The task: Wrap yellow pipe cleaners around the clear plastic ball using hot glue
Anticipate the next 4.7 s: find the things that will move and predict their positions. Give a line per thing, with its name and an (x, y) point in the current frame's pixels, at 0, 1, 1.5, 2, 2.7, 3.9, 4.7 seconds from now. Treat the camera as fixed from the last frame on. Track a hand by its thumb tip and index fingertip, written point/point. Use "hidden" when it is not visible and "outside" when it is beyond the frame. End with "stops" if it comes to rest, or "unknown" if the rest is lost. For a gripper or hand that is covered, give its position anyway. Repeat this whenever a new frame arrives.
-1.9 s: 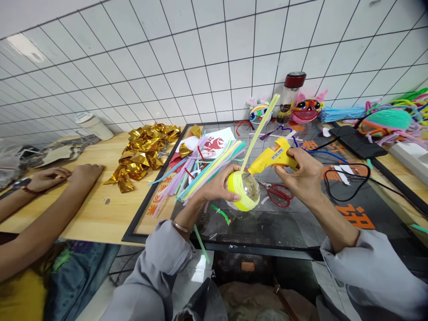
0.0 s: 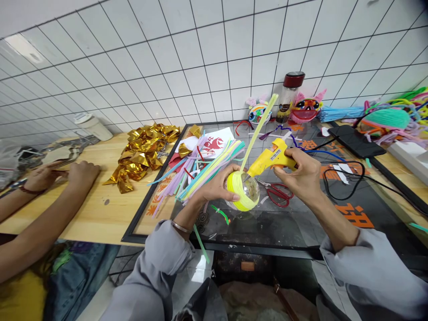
yellow hot glue gun: (272, 157) (272, 157) (284, 166) (283, 170) (294, 173) stops
yellow pipe cleaner strand: (257, 130) (259, 130) (261, 132) (259, 131) (269, 132) (309, 165) (307, 170)
right hand: (277, 164)/(279, 159) (276, 165)/(279, 159) (287, 172)/(292, 167) (285, 175)/(294, 174) (250, 171)/(249, 163) (255, 177)/(251, 182) (254, 179)/(252, 185)

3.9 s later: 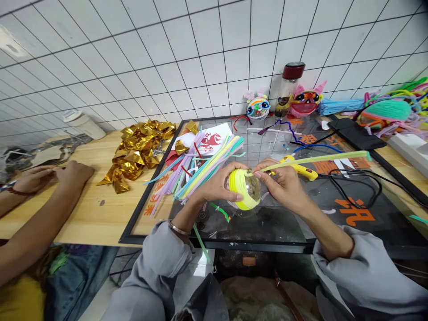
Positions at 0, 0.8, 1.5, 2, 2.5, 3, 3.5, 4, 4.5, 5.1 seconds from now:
yellow pipe cleaner strand: (311, 160) (310, 165) (309, 162) (309, 166) (310, 182) (311, 178) (310, 172) (309, 170) (311, 179) (311, 180)

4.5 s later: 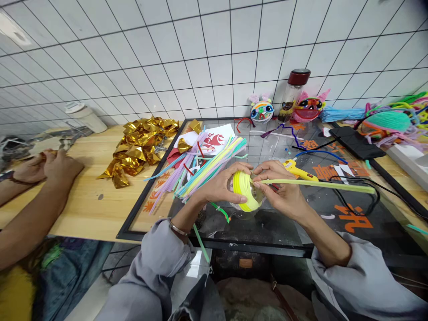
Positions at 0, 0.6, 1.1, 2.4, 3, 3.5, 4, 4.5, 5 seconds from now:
yellow pipe cleaner strand: (314, 184) (315, 184) (315, 184) (315, 186) (315, 188) (317, 193) (317, 198) stops
left hand: (248, 204)/(249, 177) (248, 204)/(251, 178) (248, 203)/(249, 179) (248, 203)/(248, 179) (250, 202)/(248, 176) (250, 203)/(249, 180) (251, 202)/(250, 183) (250, 201)/(251, 186) (251, 201)/(251, 186)

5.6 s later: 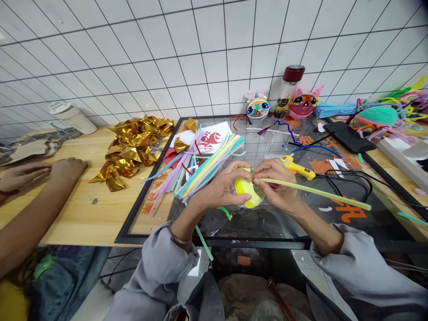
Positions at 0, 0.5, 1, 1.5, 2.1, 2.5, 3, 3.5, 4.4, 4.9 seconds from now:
yellow pipe cleaner strand: (313, 191) (313, 191) (313, 191) (313, 192) (311, 196) (304, 202) (300, 211) (303, 210) (311, 196) (310, 202)
left hand: (252, 198)/(251, 185) (252, 198)/(251, 184) (251, 199)/(250, 171) (252, 199)/(251, 178) (251, 199)/(250, 179) (250, 197)/(249, 178) (249, 199)/(249, 179) (250, 198)/(249, 180) (250, 198)/(249, 170) (252, 198)/(253, 173)
right hand: (254, 179)/(254, 183) (255, 180)/(254, 184) (256, 180)/(253, 183) (255, 180)/(253, 183) (261, 182)/(258, 184) (256, 184)/(255, 185) (252, 197)/(247, 166) (252, 200)/(245, 173) (251, 191)/(246, 175) (253, 189)/(246, 177)

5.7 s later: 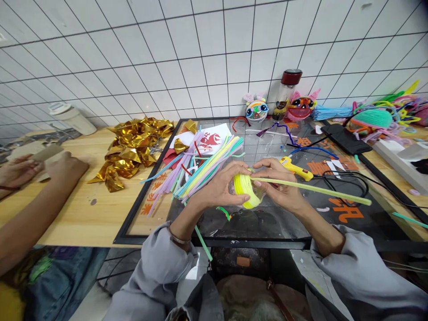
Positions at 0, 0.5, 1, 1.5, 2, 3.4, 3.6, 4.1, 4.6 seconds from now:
clear plastic ball wrapped in yellow: (247, 189) (247, 188) (242, 181) (241, 181) (242, 180) (244, 185) stops
yellow hot glue gun: (295, 169) (295, 169) (283, 166) (284, 158) (279, 157) (278, 159) stops
yellow pipe cleaner strand: (311, 187) (303, 198) (265, 141) (261, 139) (268, 148) (276, 154) stops
left hand: (250, 199)/(252, 178) (253, 203)/(249, 174) (247, 185)/(237, 165) (246, 185)/(237, 165) (248, 187)/(239, 165) (248, 193)/(245, 169) stops
right hand: (254, 182)/(249, 179) (253, 181)/(249, 178) (283, 167)/(292, 163) (285, 165)/(290, 160) (277, 167)/(286, 159) (279, 167)/(286, 163) (280, 167)/(287, 164) (280, 168)/(288, 167) (280, 167)/(287, 168)

